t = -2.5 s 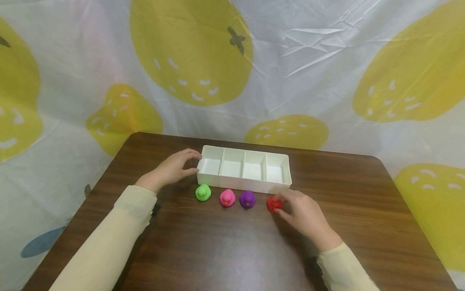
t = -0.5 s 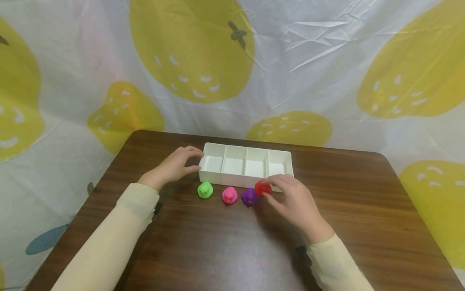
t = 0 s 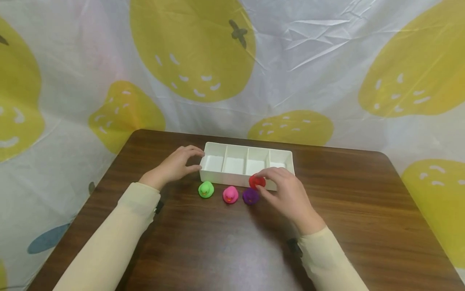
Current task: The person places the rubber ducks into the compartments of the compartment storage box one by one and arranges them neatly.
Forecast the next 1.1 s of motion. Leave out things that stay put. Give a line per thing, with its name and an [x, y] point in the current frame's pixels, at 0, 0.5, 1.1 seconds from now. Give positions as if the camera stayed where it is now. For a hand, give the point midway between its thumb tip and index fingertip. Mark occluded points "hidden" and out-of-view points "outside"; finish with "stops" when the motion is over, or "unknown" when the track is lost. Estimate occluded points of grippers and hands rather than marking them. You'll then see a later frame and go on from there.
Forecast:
red rubber duck: [257, 182] [248, 178] [237, 173]
right hand: [257, 181] [250, 176] [239, 171]

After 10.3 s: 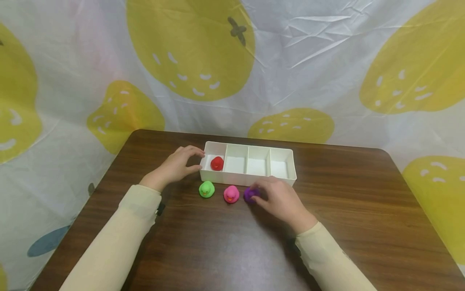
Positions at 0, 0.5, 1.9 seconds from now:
purple rubber duck: [251, 195] [251, 191] [247, 178]
right hand: [252, 191] [252, 188] [249, 177]

